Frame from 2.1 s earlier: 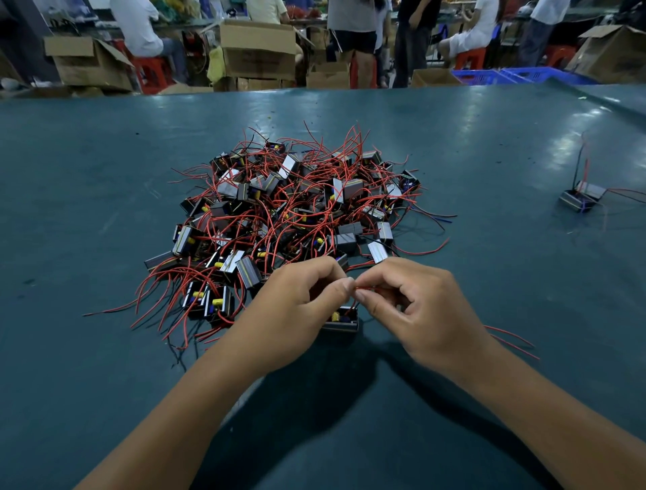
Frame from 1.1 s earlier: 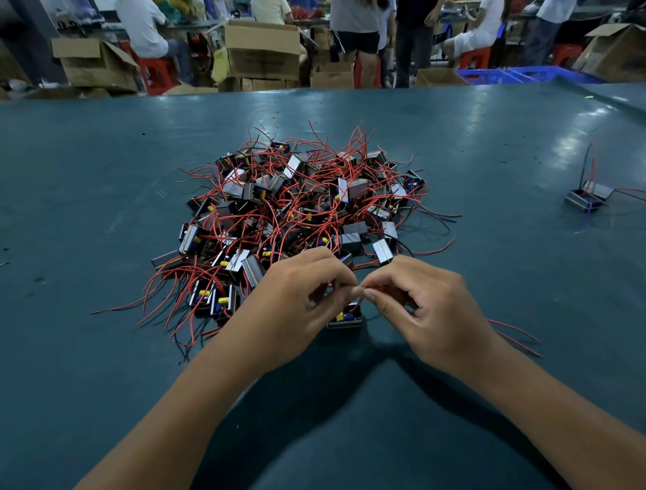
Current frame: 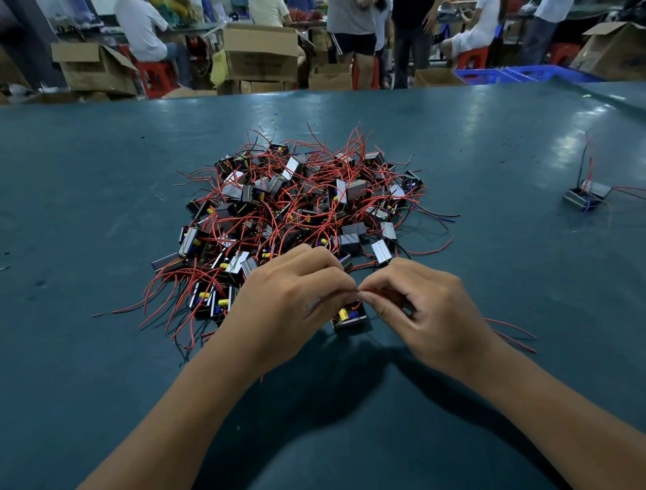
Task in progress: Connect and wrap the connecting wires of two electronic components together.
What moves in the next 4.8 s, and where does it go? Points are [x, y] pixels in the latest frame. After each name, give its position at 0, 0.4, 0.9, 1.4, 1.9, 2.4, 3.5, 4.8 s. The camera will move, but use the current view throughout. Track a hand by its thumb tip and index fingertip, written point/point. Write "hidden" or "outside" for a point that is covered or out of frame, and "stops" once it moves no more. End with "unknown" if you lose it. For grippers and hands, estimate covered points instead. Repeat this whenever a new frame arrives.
black electronic module with red wires: [349, 315] [354, 316] [351, 317] [349, 316] [349, 315] [341, 308] [334, 330] hidden
left hand: [358, 286]/[350, 284] [356, 290]/[351, 303] [350, 290]/[352, 308] [354, 293]/[353, 282] [356, 286]/[349, 303] [370, 305]/[357, 303] [361, 307]/[363, 297] [361, 296]/[359, 302]
right hand: [365, 289]/[365, 289] [365, 293]/[363, 292] [363, 290]/[363, 292] [366, 288]/[364, 288] [363, 292]/[365, 294] [367, 279]/[369, 282] [373, 296]/[366, 272] [377, 274]/[384, 285]

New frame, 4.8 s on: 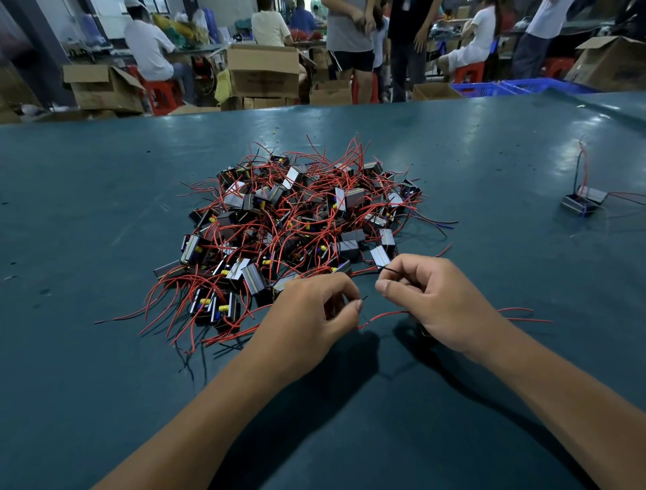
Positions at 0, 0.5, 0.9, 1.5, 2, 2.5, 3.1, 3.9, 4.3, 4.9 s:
black electronic module with red wires: [425, 332] [424, 340] [423, 346] [422, 347] hidden hidden hidden hidden hidden hidden
left hand: [360, 302]/[359, 308] [357, 292]/[357, 302] [357, 290]/[357, 300] [360, 294]/[353, 294] [365, 298]/[352, 284] [354, 285]/[350, 296] [351, 284]/[348, 309] [353, 288]/[348, 285] [351, 290]/[350, 309] [351, 294]/[352, 286]
right hand: [376, 280]/[382, 291] [376, 279]/[372, 286] [376, 284]/[368, 288] [363, 284]/[362, 290] [359, 288]/[360, 293] [357, 290]/[360, 297] [362, 298]/[360, 302] stops

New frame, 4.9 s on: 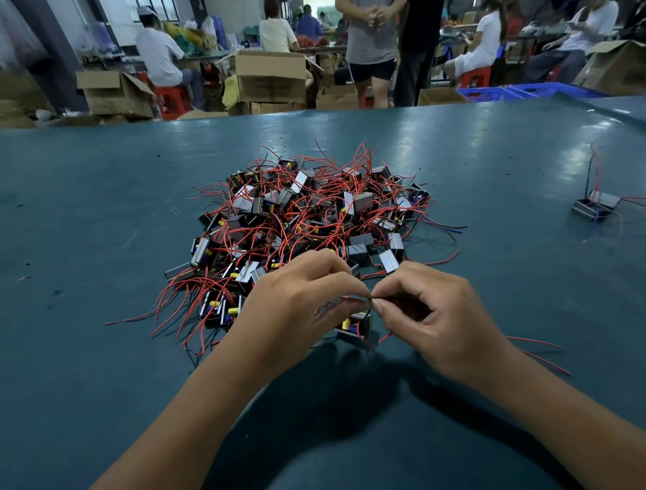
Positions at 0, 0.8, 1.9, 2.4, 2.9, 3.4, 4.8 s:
black electronic module with red wires: [354, 326] [357, 324] [352, 330] [360, 326] [360, 328] [351, 332] [335, 315]
left hand: [361, 297]/[363, 289] [362, 302]/[360, 319] [363, 296]/[360, 291] [367, 302]/[358, 311] [372, 305]/[364, 317] [369, 301]/[364, 311] [347, 323]/[340, 301]
right hand: [374, 300]/[375, 305] [373, 300]/[373, 304] [374, 303]/[374, 305] [375, 301]/[374, 305] [376, 300]/[375, 306] [377, 287]/[376, 294] [411, 331]/[423, 310]

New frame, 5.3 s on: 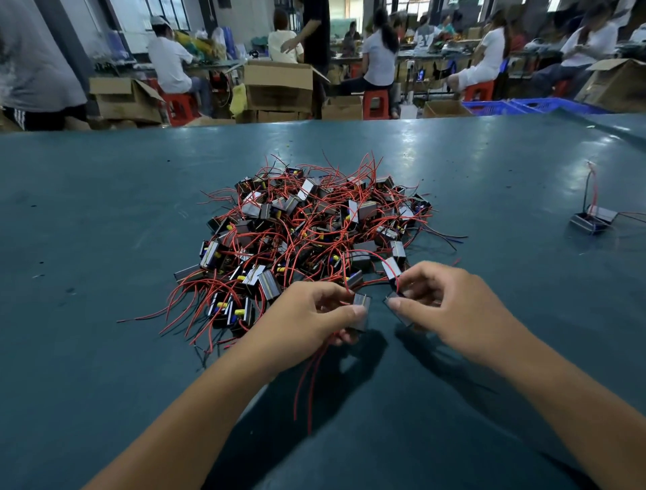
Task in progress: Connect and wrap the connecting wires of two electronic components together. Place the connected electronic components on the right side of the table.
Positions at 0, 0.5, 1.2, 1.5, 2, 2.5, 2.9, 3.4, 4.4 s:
black electronic module with red wires: [356, 311] [350, 314] [380, 321] [435, 289] [493, 247] [544, 211] stops
black electronic module with red wires: [402, 303] [390, 319] [394, 312] [448, 281] [510, 246] [568, 214] stops
black and silver module with red wires: [392, 269] [392, 269] [392, 269] [392, 269] [392, 269] [405, 258] [416, 249] [411, 264] [378, 286]
left hand: [362, 308]/[361, 309] [374, 316]/[340, 316] [350, 311]/[364, 322] [360, 297]/[371, 313] [370, 293]/[378, 311] [360, 287]/[366, 306] [365, 290]/[368, 312] [354, 288]/[365, 284] [385, 311]/[366, 254]
right hand: [388, 301]/[397, 293] [372, 318]/[394, 307] [369, 325]/[387, 296] [418, 295]/[439, 261] [503, 217]/[545, 186] [372, 254]/[411, 223] [416, 243]/[422, 224] [418, 257]/[405, 257] [380, 286]/[378, 272]

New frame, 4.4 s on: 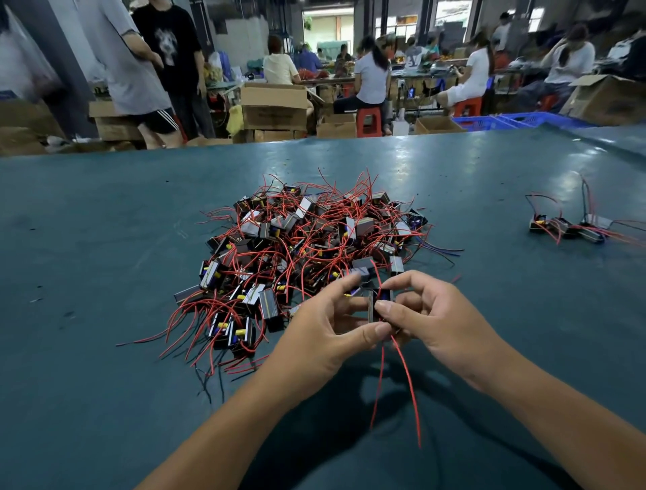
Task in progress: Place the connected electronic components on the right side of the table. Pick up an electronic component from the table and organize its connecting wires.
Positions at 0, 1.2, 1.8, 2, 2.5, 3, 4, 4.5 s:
black and silver module with red wires: [380, 306] [384, 331] [371, 329] [376, 331] [376, 326] [375, 332] [332, 343] [343, 352]
left hand: [387, 329]/[365, 272] [382, 333]/[374, 295] [378, 326]/[360, 270] [381, 325]/[357, 265] [374, 325]/[377, 301] [374, 329]/[386, 315] [340, 343]/[352, 348] [374, 344]/[367, 324]
right hand: [381, 304]/[378, 290] [386, 299]/[386, 305] [381, 312]/[390, 317] [388, 299]/[400, 311] [388, 293]/[391, 294] [388, 288]/[396, 294] [403, 315]/[406, 326] [392, 309]/[395, 316]

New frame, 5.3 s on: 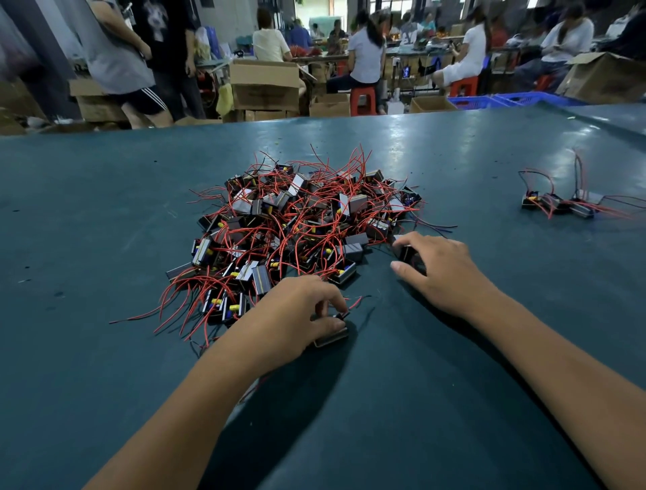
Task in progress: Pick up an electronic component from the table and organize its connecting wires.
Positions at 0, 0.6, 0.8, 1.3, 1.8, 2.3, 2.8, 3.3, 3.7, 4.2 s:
black and silver module with red wires: [331, 331] [329, 317] [328, 313] hidden hidden hidden hidden hidden hidden hidden
black and silver module with red wires: [409, 256] [420, 235] [408, 255] [379, 268] [386, 263] [382, 275] [377, 282] [400, 274] [410, 284] [400, 295]
left hand: [345, 322]/[348, 310] [336, 327]/[344, 305] [343, 318]/[344, 302] [394, 299]/[368, 310] [363, 288]/[380, 305] [362, 287]/[361, 312] [354, 317]/[360, 322] [353, 327]/[364, 329] [344, 305]/[348, 318] [347, 293]/[350, 309]
right hand: [393, 261]/[395, 245] [416, 226]/[429, 229] [415, 239]/[416, 259] [383, 253]/[392, 264] [395, 249]/[393, 260] [384, 258]/[392, 268] [379, 265]/[389, 276] [400, 258]/[407, 276] [409, 271]/[415, 292] [398, 282]/[392, 279]

